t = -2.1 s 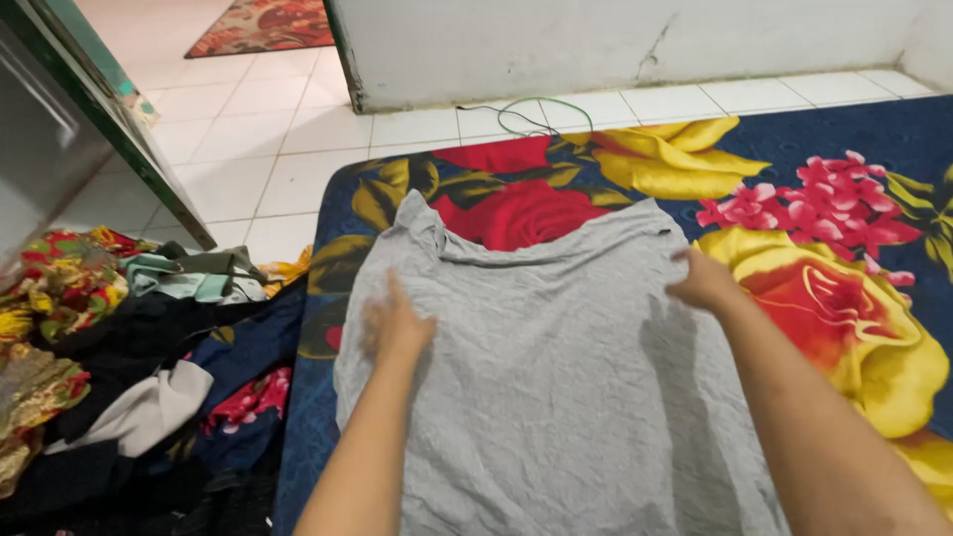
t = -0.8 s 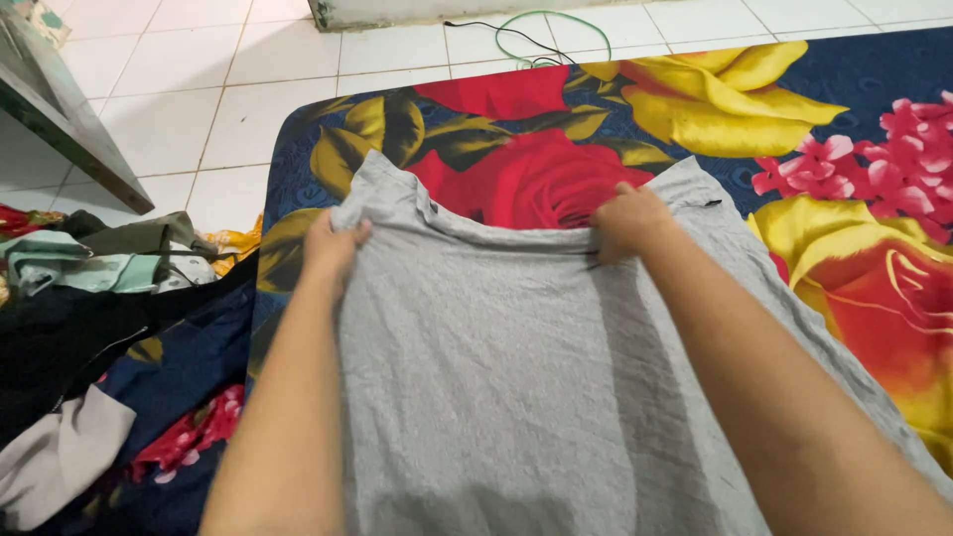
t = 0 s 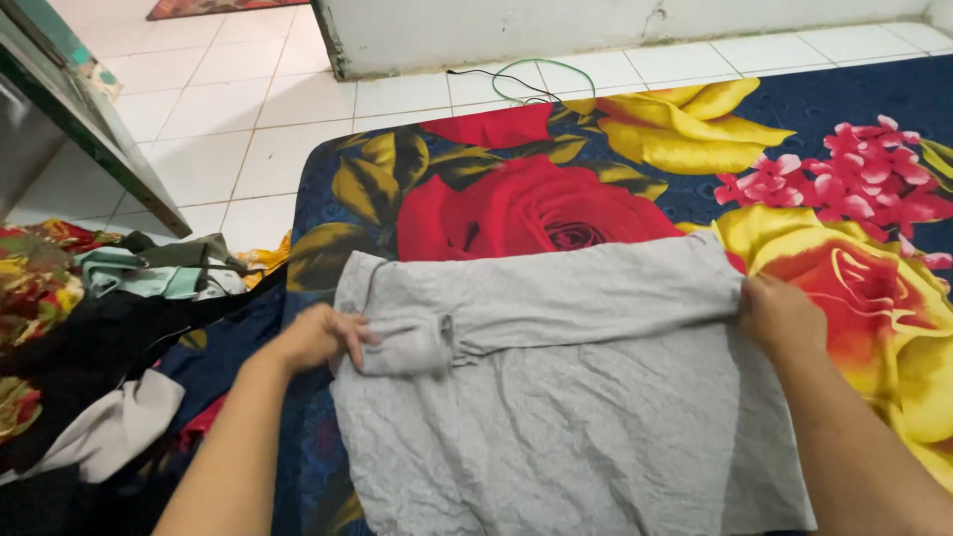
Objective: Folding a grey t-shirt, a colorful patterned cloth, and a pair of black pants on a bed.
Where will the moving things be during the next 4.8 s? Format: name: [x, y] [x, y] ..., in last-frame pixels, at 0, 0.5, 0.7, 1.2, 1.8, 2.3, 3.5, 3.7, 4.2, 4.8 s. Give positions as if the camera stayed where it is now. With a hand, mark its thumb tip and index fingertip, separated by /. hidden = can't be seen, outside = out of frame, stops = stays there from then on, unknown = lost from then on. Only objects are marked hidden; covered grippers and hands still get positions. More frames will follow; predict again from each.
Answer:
grey t-shirt: [566, 387] [565, 388] [567, 392] [559, 379] [528, 367] [529, 376] [575, 374] [567, 357] [552, 358] [554, 364]
left hand: [332, 340]/[356, 349] [384, 346]/[315, 316] [372, 366]/[341, 368] [366, 366]/[343, 360] [375, 289]/[338, 289] [322, 281]/[304, 254] [466, 353]/[445, 327] [423, 406]/[418, 352] [429, 327]/[411, 332] [426, 281]/[409, 249]
right hand: [747, 311]/[747, 299] [671, 341]/[660, 317] [661, 337]/[655, 313] [626, 325]/[621, 320] [443, 307]/[428, 282] [561, 273]/[546, 244] [480, 358]/[478, 343] [471, 352]/[471, 343] [492, 327]/[484, 324] [600, 268]/[607, 237]

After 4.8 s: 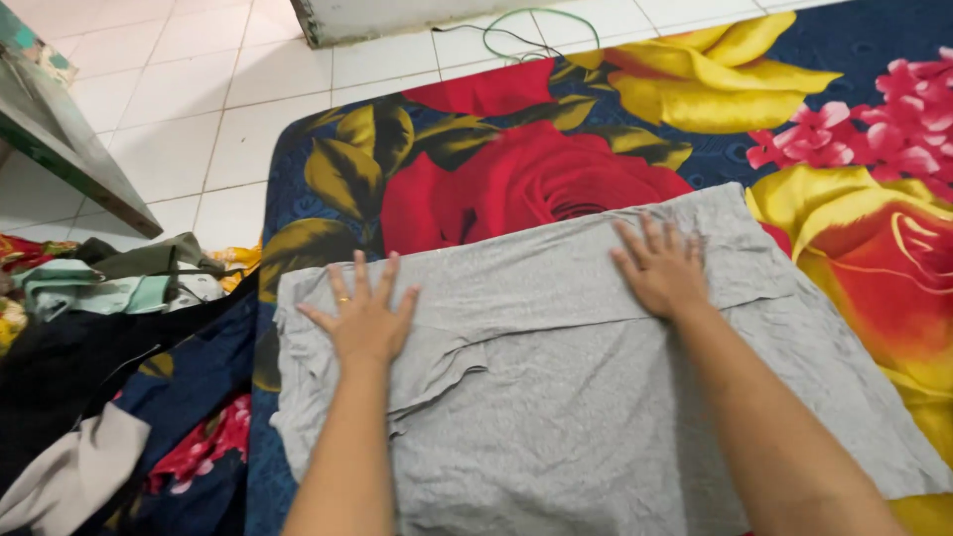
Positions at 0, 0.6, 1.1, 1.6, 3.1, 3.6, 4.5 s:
left hand: [414, 289]/[392, 253] [380, 290]/[357, 254] [383, 373]/[371, 334] [375, 464]/[391, 415] [371, 271]/[343, 243] [415, 278]/[399, 247] [546, 396]/[537, 354]
right hand: [614, 260]/[620, 222] [703, 242]/[716, 215] [593, 346]/[583, 320] [472, 355]/[470, 344] [650, 231]/[665, 200] [655, 235]/[656, 202] [549, 387]/[538, 343]

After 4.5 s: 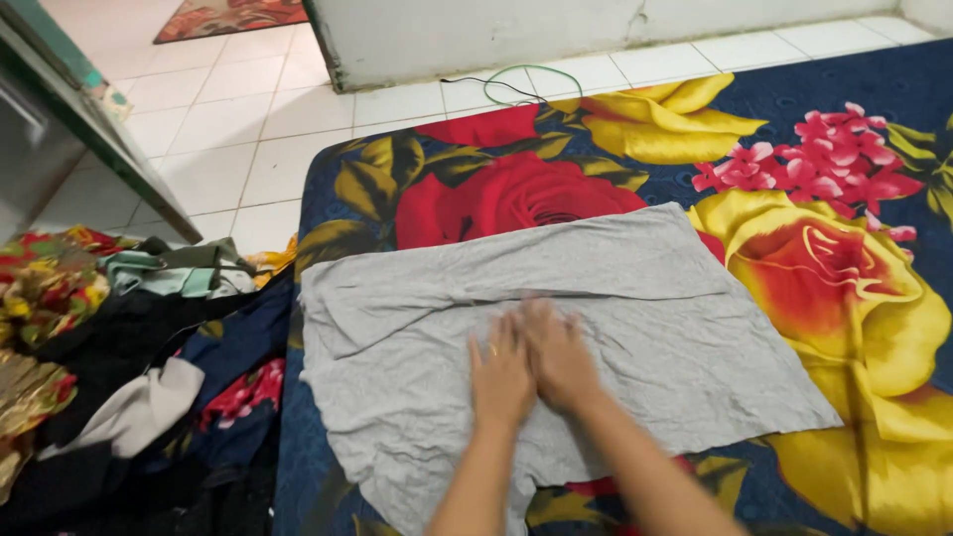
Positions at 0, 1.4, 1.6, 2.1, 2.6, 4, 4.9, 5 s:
grey t-shirt: [551, 335] [529, 348] [525, 339] [537, 339] [538, 314] [546, 337] stops
left hand: [527, 356]/[520, 322] [506, 462]/[503, 442] [471, 462]/[465, 443] [405, 471]/[427, 442] [383, 292]/[354, 242] [473, 371]/[484, 350] [482, 394]/[491, 349] [482, 391]/[489, 342]
right hand: [530, 350]/[522, 313] [741, 409]/[700, 379] [789, 371]/[774, 357] [817, 362]/[801, 372] [739, 275]/[735, 232] [617, 359]/[600, 335] [634, 306]/[625, 283] [536, 338]/[531, 313]

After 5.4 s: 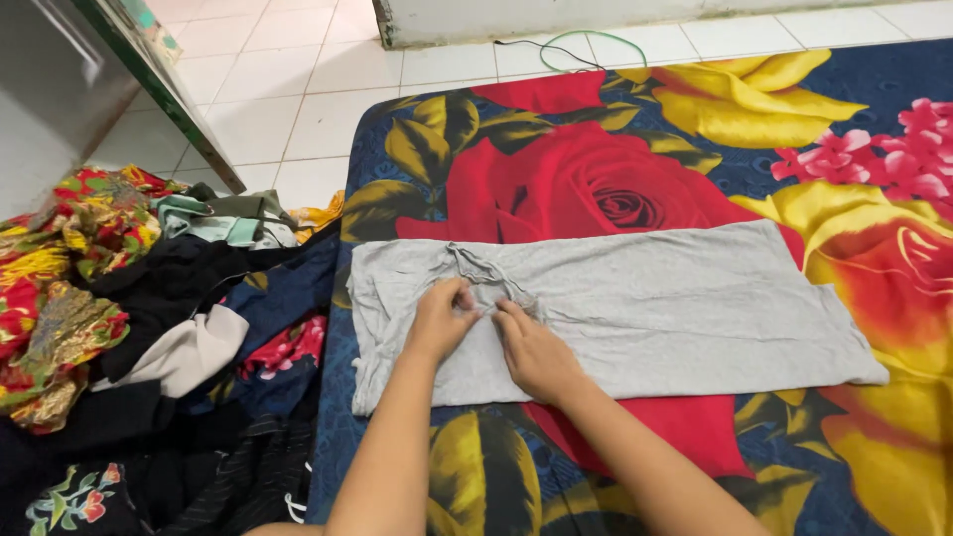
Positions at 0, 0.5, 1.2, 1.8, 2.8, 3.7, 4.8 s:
grey t-shirt: [603, 313] [586, 301] [586, 301] [586, 301] [607, 306] [592, 316] [560, 317]
left hand: [480, 315]/[470, 303] [500, 316]/[485, 260] [487, 300]/[485, 260] [455, 265]/[444, 231] [413, 285]/[423, 277] [453, 335]/[439, 297] [405, 321]/[397, 285]
right hand: [508, 341]/[499, 319] [510, 322]/[523, 276] [498, 315]/[513, 273] [567, 296]/[567, 262] [532, 305]/[530, 293] [507, 362]/[507, 318] [770, 320]/[827, 309]

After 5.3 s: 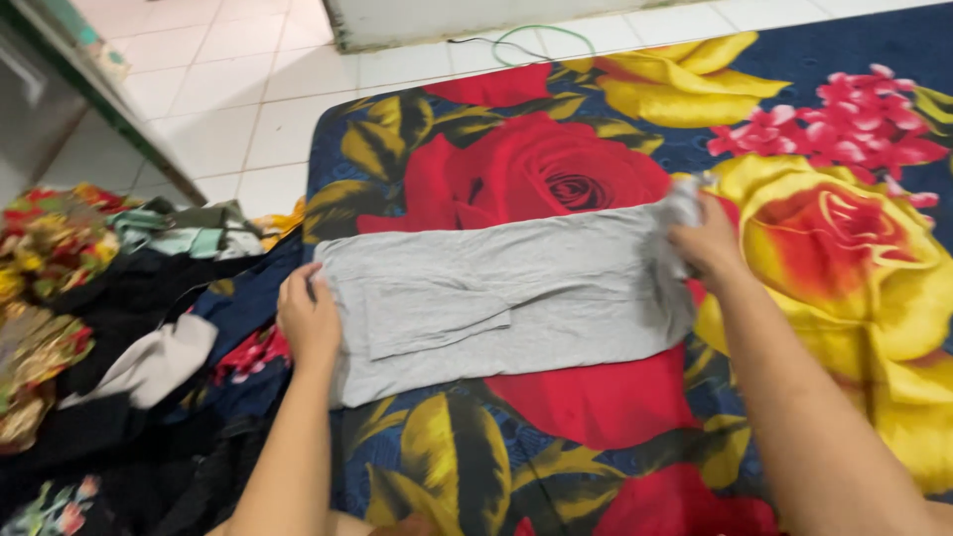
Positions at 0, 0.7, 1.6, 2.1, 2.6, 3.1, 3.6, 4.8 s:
grey t-shirt: [499, 301] [439, 297] [440, 297] [440, 297] [440, 297] [440, 297] [440, 297] [447, 303]
left hand: [321, 280]/[316, 268] [368, 278]/[358, 261] [396, 277]/[392, 260] [427, 263]/[421, 236] [386, 280]/[363, 250] [457, 293]/[447, 259] [434, 306]/[411, 271] [437, 288]/[413, 258]
right hand: [669, 234]/[683, 202] [504, 272]/[506, 244] [471, 279]/[467, 247] [475, 267]/[471, 238] [513, 271]/[524, 239] [470, 295]/[471, 260] [479, 305]/[474, 270] [539, 267]/[559, 264]

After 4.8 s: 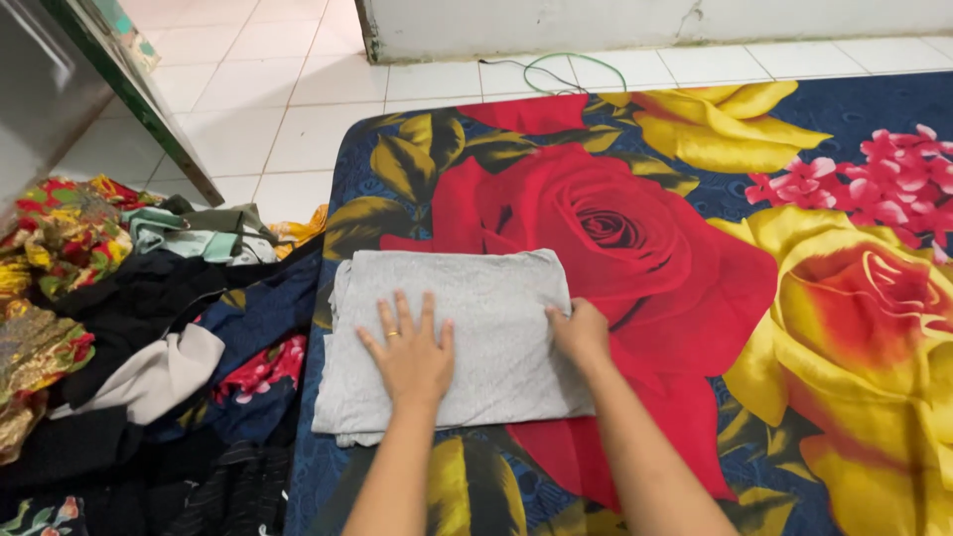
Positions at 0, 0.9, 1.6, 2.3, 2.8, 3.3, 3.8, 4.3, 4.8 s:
grey t-shirt: [454, 339] [593, 333] stops
left hand: [446, 323]/[424, 289] [553, 327]/[539, 291] [507, 317]/[496, 275] [534, 284]/[511, 254] [510, 311]/[490, 275] [588, 364]/[579, 327] [519, 342]/[496, 306] [535, 333]/[529, 297] [523, 286]/[496, 256]
right hand: [551, 308]/[571, 305] [564, 322]/[564, 288] [638, 318]/[636, 279] [617, 283]/[618, 251] [671, 328]/[688, 293] [599, 353]/[608, 316] [650, 365]/[667, 325] [558, 326]/[562, 292] [560, 289]/[563, 260]

